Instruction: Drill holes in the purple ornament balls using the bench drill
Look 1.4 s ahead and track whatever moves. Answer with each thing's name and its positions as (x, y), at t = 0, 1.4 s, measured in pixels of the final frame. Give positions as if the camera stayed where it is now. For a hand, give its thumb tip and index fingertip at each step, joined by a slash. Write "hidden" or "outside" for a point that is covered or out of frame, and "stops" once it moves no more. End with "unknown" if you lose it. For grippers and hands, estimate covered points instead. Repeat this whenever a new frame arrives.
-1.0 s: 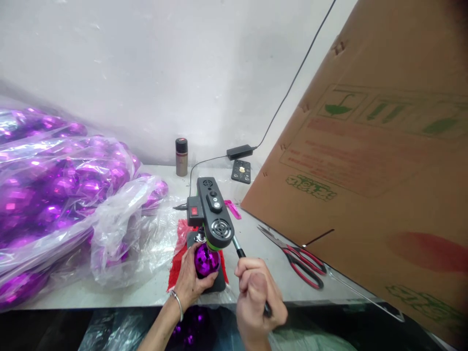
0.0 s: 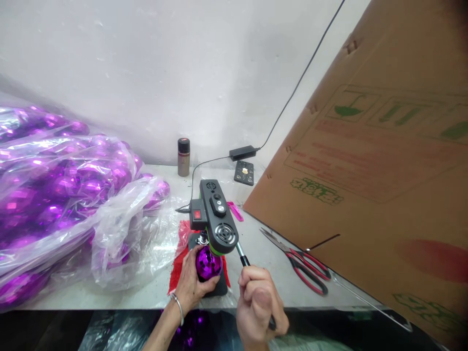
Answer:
right hand: (258, 286)/(241, 303) (260, 274)/(242, 298)

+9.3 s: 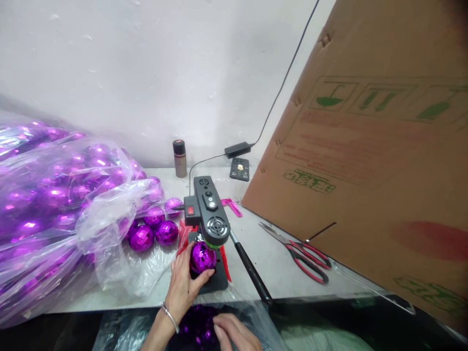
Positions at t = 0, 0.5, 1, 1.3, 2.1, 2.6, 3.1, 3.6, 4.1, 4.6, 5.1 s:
bench drill lever handle: (252, 269) (252, 269) (255, 273) (257, 274) (255, 282) (255, 280) (255, 279) (249, 271) (259, 260) (253, 263) (253, 269)
purple ornament ball: (203, 258) (205, 258) (209, 261) (210, 262) (211, 263) (212, 261) (213, 261) (215, 259) (213, 258) hidden hidden
left hand: (211, 268)/(196, 244) (212, 266)/(199, 243) (216, 272)/(202, 245) (218, 273)/(204, 245) (218, 275)/(205, 246) (219, 274)/(205, 246) (219, 274)/(206, 245) (223, 275)/(209, 244) (221, 277)/(205, 243) (184, 291)/(172, 269) (146, 229)/(143, 227)

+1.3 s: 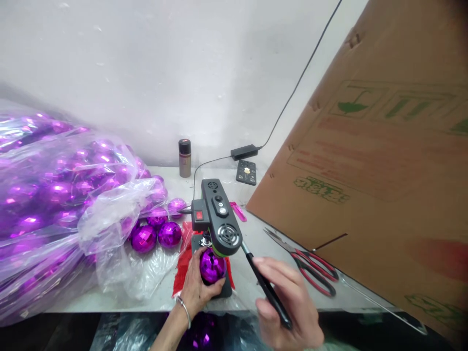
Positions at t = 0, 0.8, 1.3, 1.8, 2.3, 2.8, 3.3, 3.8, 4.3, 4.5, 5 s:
bench drill lever handle: (266, 286) (263, 294) (264, 291) (264, 290) (255, 280) (267, 270) (261, 272) (262, 280) (268, 279) (267, 281) (266, 283)
purple ornament ball: (143, 238) (143, 238) (143, 238) (143, 238) (143, 238) (143, 238) (143, 238) (146, 235) (191, 262) (202, 264) (211, 269)
left hand: (220, 279)/(206, 249) (220, 280)/(207, 250) (221, 280)/(207, 249) (222, 279)/(209, 248) (225, 280)/(211, 248) (223, 282)/(208, 246) (185, 296)/(174, 273) (148, 229)/(145, 226) (192, 258)/(183, 247) (207, 268)/(192, 249) (213, 282)/(202, 253)
right hand: (255, 293)/(253, 266) (265, 280)/(248, 301) (265, 282)/(246, 301) (261, 280)/(244, 302) (260, 284)/(244, 299) (263, 260)/(255, 290) (259, 269)/(250, 295) (263, 266)/(251, 299) (264, 259)/(255, 295) (263, 261)/(254, 296) (262, 267)/(252, 296)

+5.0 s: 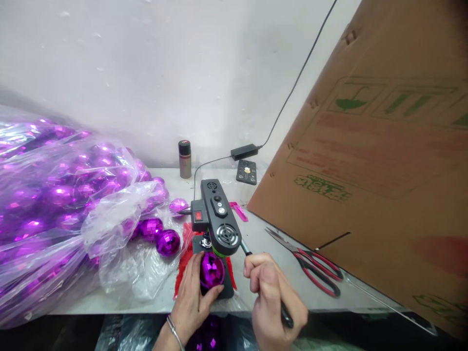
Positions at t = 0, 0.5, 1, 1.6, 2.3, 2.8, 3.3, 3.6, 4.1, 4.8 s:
bench drill lever handle: (266, 284) (266, 286) (261, 288) (259, 289) (254, 286) (264, 280) (260, 285) (260, 286) (265, 280) (266, 282)
purple ornament ball: (168, 243) (168, 243) (168, 243) (168, 243) (168, 243) (168, 243) (168, 243) (171, 238) (184, 258) (209, 268)
left hand: (214, 283)/(203, 254) (222, 280)/(209, 251) (223, 280)/(208, 249) (223, 279)/(209, 248) (225, 279)/(212, 248) (225, 281)/(211, 247) (184, 294)/(186, 274) (174, 247)/(174, 226) (185, 254)/(184, 244) (213, 277)/(201, 250)
right hand: (261, 267)/(251, 296) (262, 273)/(250, 302) (267, 280)/(247, 305) (265, 282)/(245, 304) (261, 280)/(243, 302) (263, 265)/(251, 295) (261, 269)/(248, 297) (262, 270)/(248, 299) (263, 255)/(253, 294) (263, 263)/(252, 296)

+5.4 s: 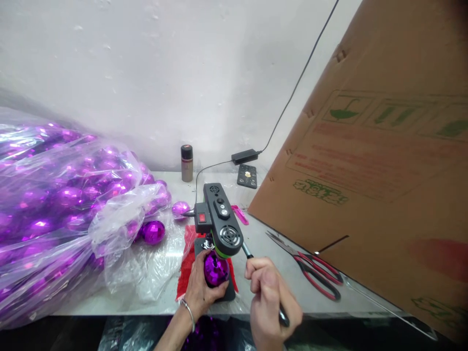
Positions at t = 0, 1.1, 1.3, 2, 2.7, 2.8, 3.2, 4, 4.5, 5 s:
bench drill lever handle: (264, 285) (260, 286) (260, 286) (253, 289) (260, 286) (260, 286) (259, 285) (268, 279) (266, 280) (265, 281)
purple ornament ball: (153, 232) (153, 232) (153, 232) (153, 232) (153, 232) (153, 232) (159, 227) (181, 250) (208, 268) (215, 268)
right hand: (264, 270)/(251, 297) (265, 277)/(247, 300) (266, 278)/(247, 300) (259, 285)/(240, 301) (264, 273)/(249, 300) (263, 273)/(249, 301) (261, 273)/(249, 300) (266, 257)/(256, 293) (264, 262)/(253, 295) (262, 267)/(252, 296)

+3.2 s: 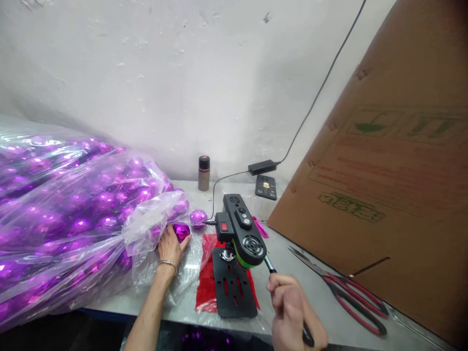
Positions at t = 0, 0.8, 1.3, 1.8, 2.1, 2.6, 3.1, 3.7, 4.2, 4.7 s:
bench drill lever handle: (287, 299) (298, 292) (296, 295) (294, 296) (290, 300) (289, 299) (289, 303) (286, 300) (293, 290) (285, 297)
purple ornament ball: (179, 233) (202, 257) (228, 280) (234, 281) (234, 281) (236, 281) (235, 280) (235, 278) (235, 278) hidden
left hand: (186, 234)/(175, 225) (194, 246)/(200, 248) (233, 291)/(213, 265) (241, 295)/(223, 263) (241, 295)/(224, 263) (240, 295)/(226, 265) (240, 294)/(226, 263) (242, 291)/(227, 261) (240, 290)/(225, 260) (214, 297)/(217, 282)
right hand: (289, 286)/(276, 314) (295, 269)/(285, 307) (293, 275)/(281, 308) (290, 281)/(280, 311) (290, 288)/(277, 315) (297, 289)/(277, 313) (293, 293)/(274, 314) (291, 291)/(272, 312) (292, 273)/(277, 302) (286, 287)/(271, 312)

